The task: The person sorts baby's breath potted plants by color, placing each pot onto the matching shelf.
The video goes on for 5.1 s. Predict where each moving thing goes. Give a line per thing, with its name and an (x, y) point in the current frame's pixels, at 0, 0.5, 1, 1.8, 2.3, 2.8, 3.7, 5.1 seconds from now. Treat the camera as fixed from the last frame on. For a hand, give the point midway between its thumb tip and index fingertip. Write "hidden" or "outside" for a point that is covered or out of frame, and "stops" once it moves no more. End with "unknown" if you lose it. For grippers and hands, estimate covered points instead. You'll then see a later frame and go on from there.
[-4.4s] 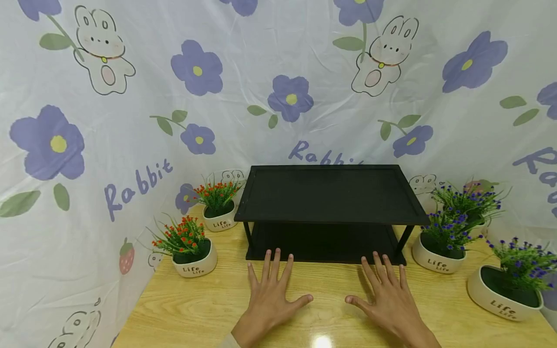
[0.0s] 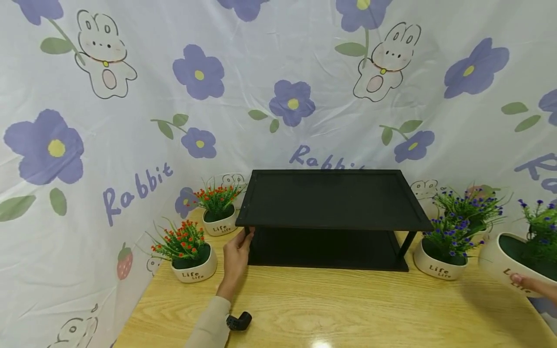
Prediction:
purple baby's breath in white pot: hidden hidden (509, 197) (432, 165) (389, 154) (348, 150) (291, 158) (277, 173)

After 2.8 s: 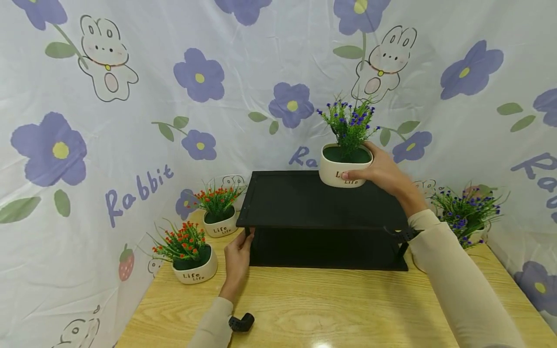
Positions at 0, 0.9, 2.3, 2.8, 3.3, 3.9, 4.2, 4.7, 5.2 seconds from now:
purple baby's breath in white pot: (347, 151) (290, 159) (277, 174) stops
right hand: (344, 156) (288, 163) (274, 176) (300, 165) (367, 163) (447, 196) (470, 217) (487, 236) (451, 251)

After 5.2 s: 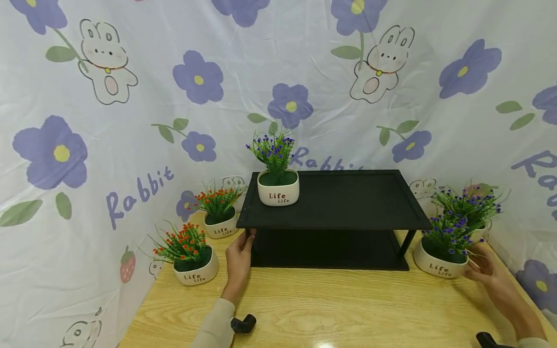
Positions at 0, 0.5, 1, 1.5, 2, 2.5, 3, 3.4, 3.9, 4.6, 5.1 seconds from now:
purple baby's breath in white pot: (444, 249) (444, 249) (444, 251) (446, 251) (460, 235) (464, 221) (469, 203) (465, 187) (437, 168) (385, 154) (355, 156)
right hand: (452, 250) (441, 249) (439, 249) (436, 250) (456, 238) (463, 225) (468, 210) (465, 194) (438, 177) (377, 165) (353, 162)

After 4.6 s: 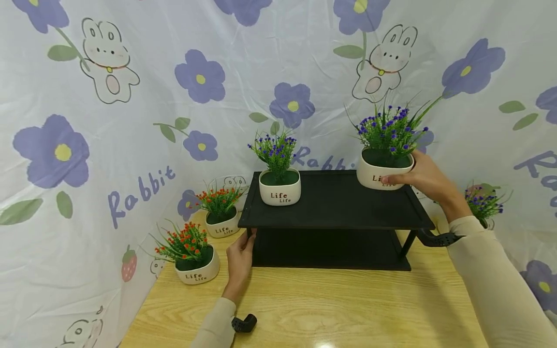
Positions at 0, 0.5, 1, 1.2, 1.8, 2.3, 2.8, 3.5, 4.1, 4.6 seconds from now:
purple baby's breath in white pot: (387, 154) (357, 155) (336, 165) (332, 169) stops
right hand: (379, 165) (354, 161) (334, 169) (330, 173) (329, 175) (331, 174) (349, 170) (401, 178) (445, 198) (474, 214)

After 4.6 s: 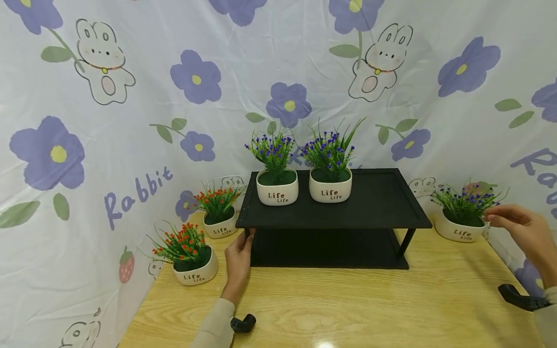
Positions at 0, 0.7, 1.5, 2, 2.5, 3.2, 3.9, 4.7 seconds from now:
purple baby's breath in white pot: (462, 216) (462, 216) (462, 217) (461, 222) (459, 225) (461, 226) (469, 214) (467, 186)
right hand: (471, 212) (478, 219) (468, 220) (459, 228) (452, 228) (454, 228) (463, 219) (466, 192)

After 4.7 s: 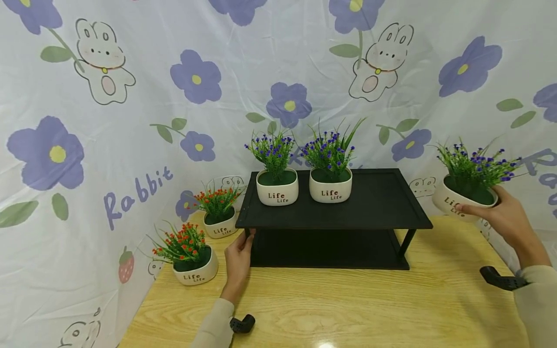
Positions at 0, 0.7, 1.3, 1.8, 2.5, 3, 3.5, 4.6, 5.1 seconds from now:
purple baby's breath in white pot: (468, 187) (427, 169) (393, 173) stops
left hand: (245, 230) (245, 230) (245, 230) (245, 230) (246, 230) (246, 230) (245, 230) (244, 230) (213, 252)
right hand: (467, 192) (426, 173) (393, 176) (390, 180) (394, 178) (417, 192) (398, 225) (394, 227) (393, 227)

